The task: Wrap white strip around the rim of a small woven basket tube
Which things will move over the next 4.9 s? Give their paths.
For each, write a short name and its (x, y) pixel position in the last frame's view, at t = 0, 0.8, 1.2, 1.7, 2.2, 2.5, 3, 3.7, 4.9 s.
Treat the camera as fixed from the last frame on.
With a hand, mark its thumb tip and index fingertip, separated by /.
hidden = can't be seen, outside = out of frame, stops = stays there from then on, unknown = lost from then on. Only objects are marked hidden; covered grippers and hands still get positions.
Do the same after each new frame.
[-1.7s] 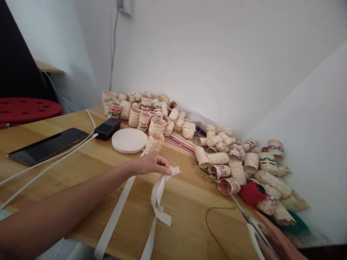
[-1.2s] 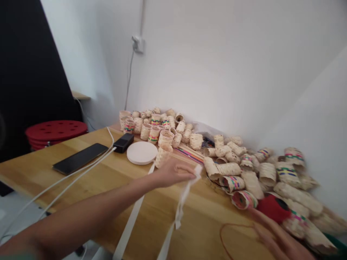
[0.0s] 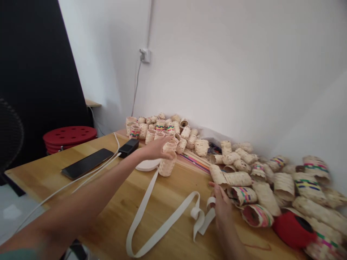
small plain woven basket: (168, 162) (202, 170) stops
short cut white strip: (209, 216) (208, 220) (207, 220) (208, 221) (210, 219) (210, 219) (210, 218) (202, 205) (195, 190)
long white ribbon trailing from a roll: (155, 238) (155, 238) (155, 238) outside (132, 259) (158, 172) (146, 164) stops
left hand: (173, 159)/(175, 135) (209, 180)/(206, 155) (194, 178)/(192, 171) (163, 233)/(166, 236) (166, 236)/(168, 238) (153, 147)/(159, 146) (154, 133)/(162, 130) (193, 190)/(186, 193) (193, 189)/(189, 195)
right hand: (215, 183)/(209, 183) (206, 188)/(205, 199) (206, 189)/(206, 199) (205, 189)/(203, 197) (211, 186)/(207, 193) (212, 186)/(209, 191) (209, 185)/(207, 193) (198, 195)/(195, 192) (208, 189)/(207, 193)

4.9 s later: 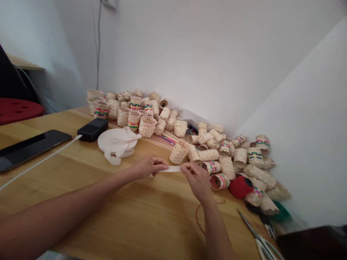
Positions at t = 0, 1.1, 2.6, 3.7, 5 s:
small plain woven basket: (179, 152) (172, 189) (169, 183) (178, 182) (181, 193)
short cut white strip: (171, 169) (117, 213) (149, 184) (151, 184) (173, 183)
left hand: (169, 168)/(165, 174) (167, 170)/(162, 174) (166, 176)/(161, 180) (168, 176)/(162, 181) (162, 168)/(162, 172)
right hand: (183, 167)/(182, 171) (163, 167)/(161, 169) (178, 174)/(178, 170) (181, 169)/(184, 161) (189, 177)/(181, 167)

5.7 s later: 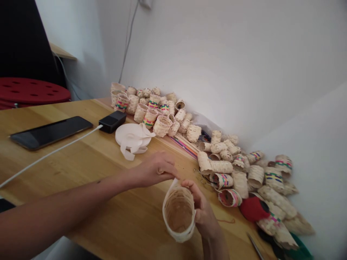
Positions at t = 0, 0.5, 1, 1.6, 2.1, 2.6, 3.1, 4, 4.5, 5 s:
small plain woven basket: (179, 212) (173, 214) (171, 213) (175, 206) (184, 194) (184, 192) (184, 190) (178, 186) stops
short cut white strip: (165, 213) (168, 227) (164, 223) (168, 198) (187, 179) (189, 178) (189, 177) (185, 177) stops
left hand: (179, 177)/(179, 180) (179, 181)/(179, 185) (179, 187)/(182, 193) (182, 186)/(192, 186) (184, 183)/(186, 188) (183, 181)/(186, 185) (184, 182)/(187, 185) (183, 181)/(180, 185) (183, 177)/(180, 183) (181, 180)/(179, 183)
right hand: (198, 219)/(182, 187) (184, 214)/(176, 187) (174, 210)/(167, 186) (171, 190)/(174, 179) (181, 182)/(187, 172) (184, 181)/(190, 170) (190, 179)/(190, 170) (189, 181)/(195, 172) (184, 183)/(186, 178) (190, 184)/(186, 182)

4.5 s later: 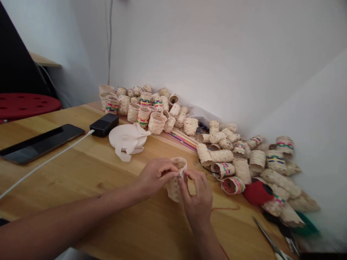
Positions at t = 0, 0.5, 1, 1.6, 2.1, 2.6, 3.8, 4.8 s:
small plain woven basket: (176, 182) (177, 182) (179, 182) (178, 185) (179, 184) (176, 179) (180, 179) (172, 191)
short cut white strip: (183, 171) (182, 171) (183, 169) (182, 169) (183, 169) (181, 165) (184, 174) (181, 185)
left hand: (180, 171)/(178, 177) (178, 175)/(177, 178) (177, 175)/(180, 175) (178, 174)/(177, 181) (178, 175)/(182, 179) (179, 169)/(178, 174) (181, 177)/(178, 175) (181, 188)/(183, 183)
right hand: (181, 178)/(183, 172) (188, 177)/(184, 176) (188, 179)/(184, 176) (183, 179)/(179, 179) (183, 178)/(179, 177) (182, 182)/(176, 172) (190, 178)/(190, 180) (188, 184)/(185, 187)

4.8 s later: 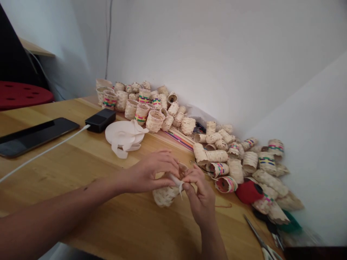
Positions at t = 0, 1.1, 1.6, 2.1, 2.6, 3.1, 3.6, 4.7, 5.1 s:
small plain woven basket: (169, 188) (173, 182) (174, 182) (174, 177) (185, 213) (180, 208) (176, 187) (173, 193) (173, 186)
short cut white strip: (178, 183) (177, 171) (178, 169) (192, 165) (201, 178) (202, 176) (203, 172) (177, 174) (181, 177)
left hand: (177, 186)/(180, 181) (175, 173)/(176, 177) (177, 173)/(177, 178) (176, 175)/(174, 180) (184, 217)/(180, 217) (184, 214)/(174, 215) (179, 179)/(170, 186) (177, 176)/(181, 176) (176, 180)/(182, 181)
right hand: (185, 182)/(182, 185) (180, 177)/(178, 171) (185, 174)/(181, 174) (209, 171)/(205, 171) (222, 169)/(220, 171) (232, 170)/(229, 172) (215, 167)/(212, 170) (182, 177)/(180, 166) (188, 174)/(187, 165)

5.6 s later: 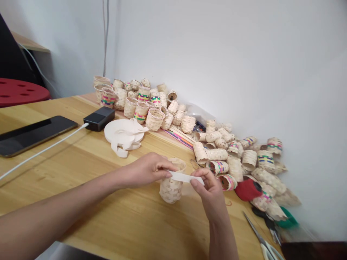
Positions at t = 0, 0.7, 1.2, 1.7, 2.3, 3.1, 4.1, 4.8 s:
small plain woven basket: (172, 183) (175, 188) (175, 193) (179, 205) (184, 195) (169, 182) (166, 186) (160, 196)
short cut white strip: (184, 178) (184, 180) (182, 195) (184, 209) (186, 197) (166, 184) (166, 190) (165, 206)
left hand: (172, 176)/(180, 175) (174, 181)/(181, 182) (175, 194)/(184, 203) (175, 206)/(189, 217) (177, 180)/(168, 175) (167, 164)/(165, 166) (158, 166)/(165, 169) (164, 175)/(169, 180)
right hand: (192, 180)/(194, 177) (197, 174)/(194, 169) (193, 173)/(189, 173) (191, 182)/(190, 183) (200, 181)/(199, 182) (178, 183)/(176, 184) (184, 182)/(178, 184) (185, 181)/(180, 184)

